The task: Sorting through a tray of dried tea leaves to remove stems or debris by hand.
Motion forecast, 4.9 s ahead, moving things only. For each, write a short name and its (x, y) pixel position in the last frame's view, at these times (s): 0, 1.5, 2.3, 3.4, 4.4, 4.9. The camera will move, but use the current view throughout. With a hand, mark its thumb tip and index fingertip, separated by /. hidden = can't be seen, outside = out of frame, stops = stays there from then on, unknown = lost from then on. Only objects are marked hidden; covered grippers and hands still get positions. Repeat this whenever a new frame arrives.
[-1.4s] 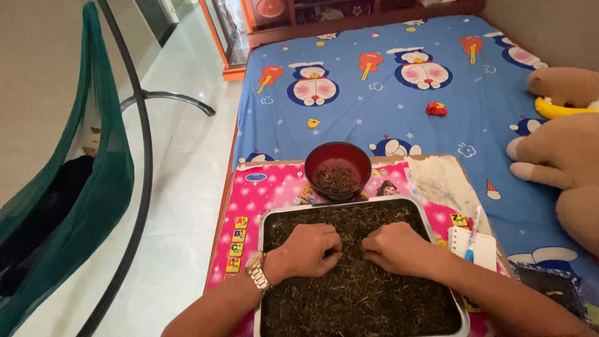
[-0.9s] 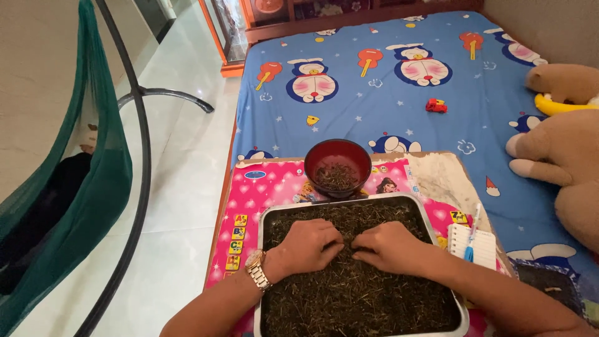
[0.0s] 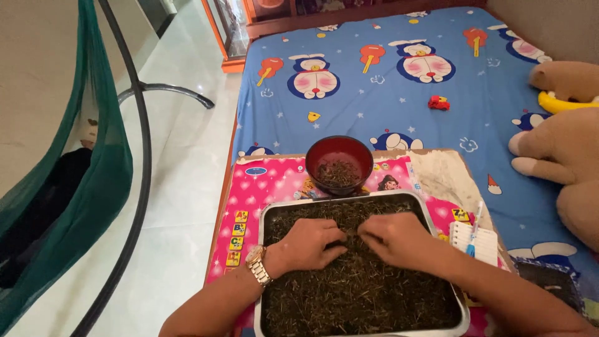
left hand: (346, 249)/(343, 241) (341, 243)/(338, 240) (343, 261)/(339, 247) (343, 269)/(336, 252) stops
right hand: (361, 236)/(363, 235) (355, 250)/(361, 242) (358, 250)/(363, 247) (369, 264)/(369, 256) (344, 183)/(339, 170) (370, 264)/(370, 251)

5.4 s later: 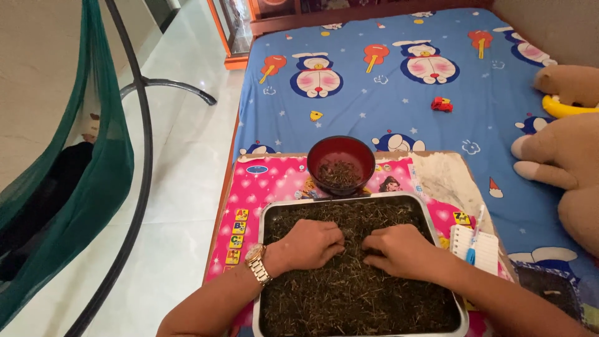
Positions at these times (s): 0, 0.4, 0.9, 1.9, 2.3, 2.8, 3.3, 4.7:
left hand: (342, 248)/(338, 245) (346, 248)/(343, 245) (346, 241)/(343, 240) (338, 242)/(327, 231) (336, 262)/(333, 255) (343, 248)/(342, 246) (348, 259)/(343, 257) (345, 256)/(340, 248)
right hand: (366, 262)/(369, 254) (352, 263)/(353, 252) (358, 243)/(356, 240) (372, 262)/(377, 243) (358, 263)/(364, 257) (352, 261)/(353, 257) (349, 264)/(350, 256) (363, 255)/(366, 243)

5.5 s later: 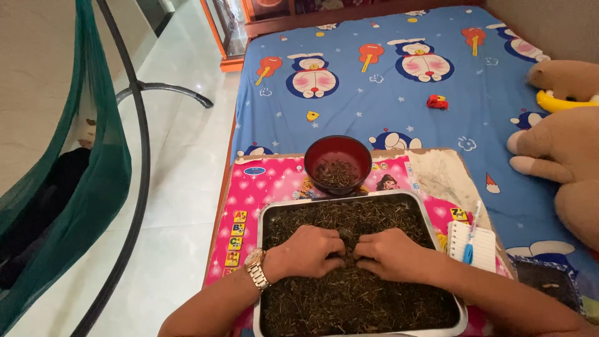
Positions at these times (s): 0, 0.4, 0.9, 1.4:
left hand: (341, 265)/(339, 255) (345, 256)/(341, 251) (346, 251)/(341, 250) (344, 243)/(341, 242)
right hand: (358, 266)/(358, 259) (356, 255)/(356, 248) (362, 220)/(365, 217) (344, 178)/(336, 157)

